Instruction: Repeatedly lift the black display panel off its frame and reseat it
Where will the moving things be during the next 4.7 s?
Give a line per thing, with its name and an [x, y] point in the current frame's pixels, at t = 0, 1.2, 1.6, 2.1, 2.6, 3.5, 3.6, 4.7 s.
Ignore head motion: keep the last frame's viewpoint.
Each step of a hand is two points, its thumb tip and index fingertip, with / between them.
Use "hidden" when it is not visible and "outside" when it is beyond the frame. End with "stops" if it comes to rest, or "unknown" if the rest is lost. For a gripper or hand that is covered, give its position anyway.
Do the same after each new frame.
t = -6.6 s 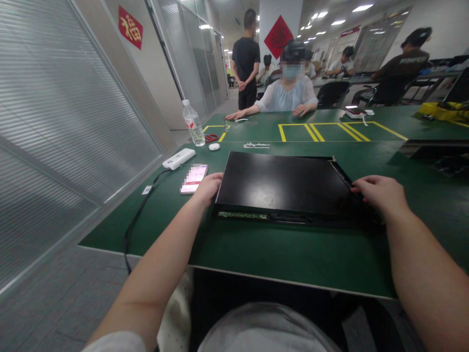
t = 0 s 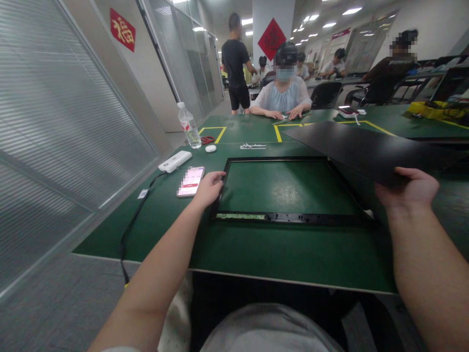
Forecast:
black display panel: [366, 152] [298, 141] [294, 160] [291, 170] [290, 172] [288, 175] stops
left hand: [222, 184]/[226, 176] [219, 175]/[212, 163] [228, 182]/[223, 172] [233, 186]/[229, 170] [234, 189]/[226, 174] stops
right hand: [395, 169]/[403, 160] [353, 177]/[358, 161] [350, 180]/[351, 167] [345, 183]/[344, 174] [342, 183]/[343, 175] [341, 185]/[342, 177] stops

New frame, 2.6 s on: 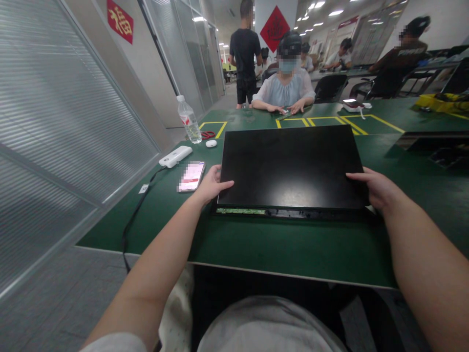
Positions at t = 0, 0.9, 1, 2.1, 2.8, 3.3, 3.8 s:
black display panel: [291, 167] [289, 170] [289, 170] [288, 172] [288, 172] [283, 171] [278, 173]
left hand: [234, 184]/[226, 169] [234, 185]/[227, 171] [234, 185]/[226, 172] [235, 186]/[227, 171] [235, 186]/[227, 171] [234, 182]/[226, 170] [227, 178]/[224, 167]
right hand: [344, 178]/[345, 170] [342, 180]/[345, 172] [342, 181]/[344, 172] [341, 182]/[341, 173] [345, 179]/[342, 170] [355, 173]/[359, 158] [349, 172]/[349, 163]

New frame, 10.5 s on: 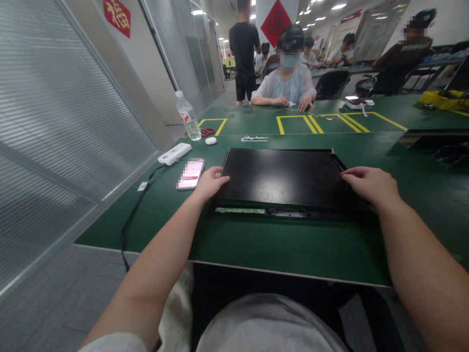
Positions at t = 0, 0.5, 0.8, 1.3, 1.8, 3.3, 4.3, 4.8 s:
left hand: [230, 179]/[228, 171] [232, 179]/[228, 171] [232, 179]/[227, 170] [231, 180]/[227, 171] [231, 181]/[227, 171] [229, 185]/[227, 179] [244, 204]/[248, 190] [243, 205]/[245, 183]
right hand: [344, 177]/[343, 178] [346, 177]/[344, 177] [345, 177]/[344, 178] [347, 176]/[345, 177] [351, 174]/[348, 175] [348, 177]/[347, 175] [327, 196]/[332, 176] [335, 209]/[335, 176]

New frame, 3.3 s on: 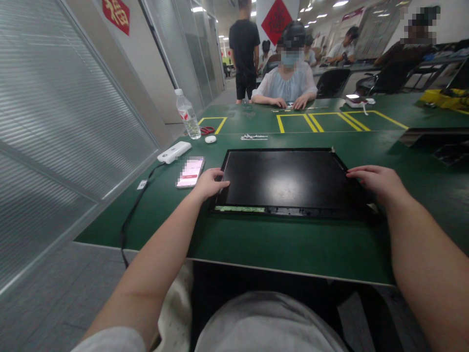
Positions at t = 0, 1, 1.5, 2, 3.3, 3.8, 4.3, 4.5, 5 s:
left hand: [228, 183]/[226, 177] [243, 202]/[248, 188] [243, 203]/[245, 181] [243, 204]/[246, 182] [243, 204]/[249, 187] [243, 204]/[248, 190] [243, 195]/[245, 185] [230, 177]/[229, 171] [223, 182]/[221, 179]
right hand: [348, 175]/[347, 174] [327, 195]/[332, 175] [335, 207]/[335, 174] [336, 204]/[330, 172] [333, 206]/[330, 176] unknown

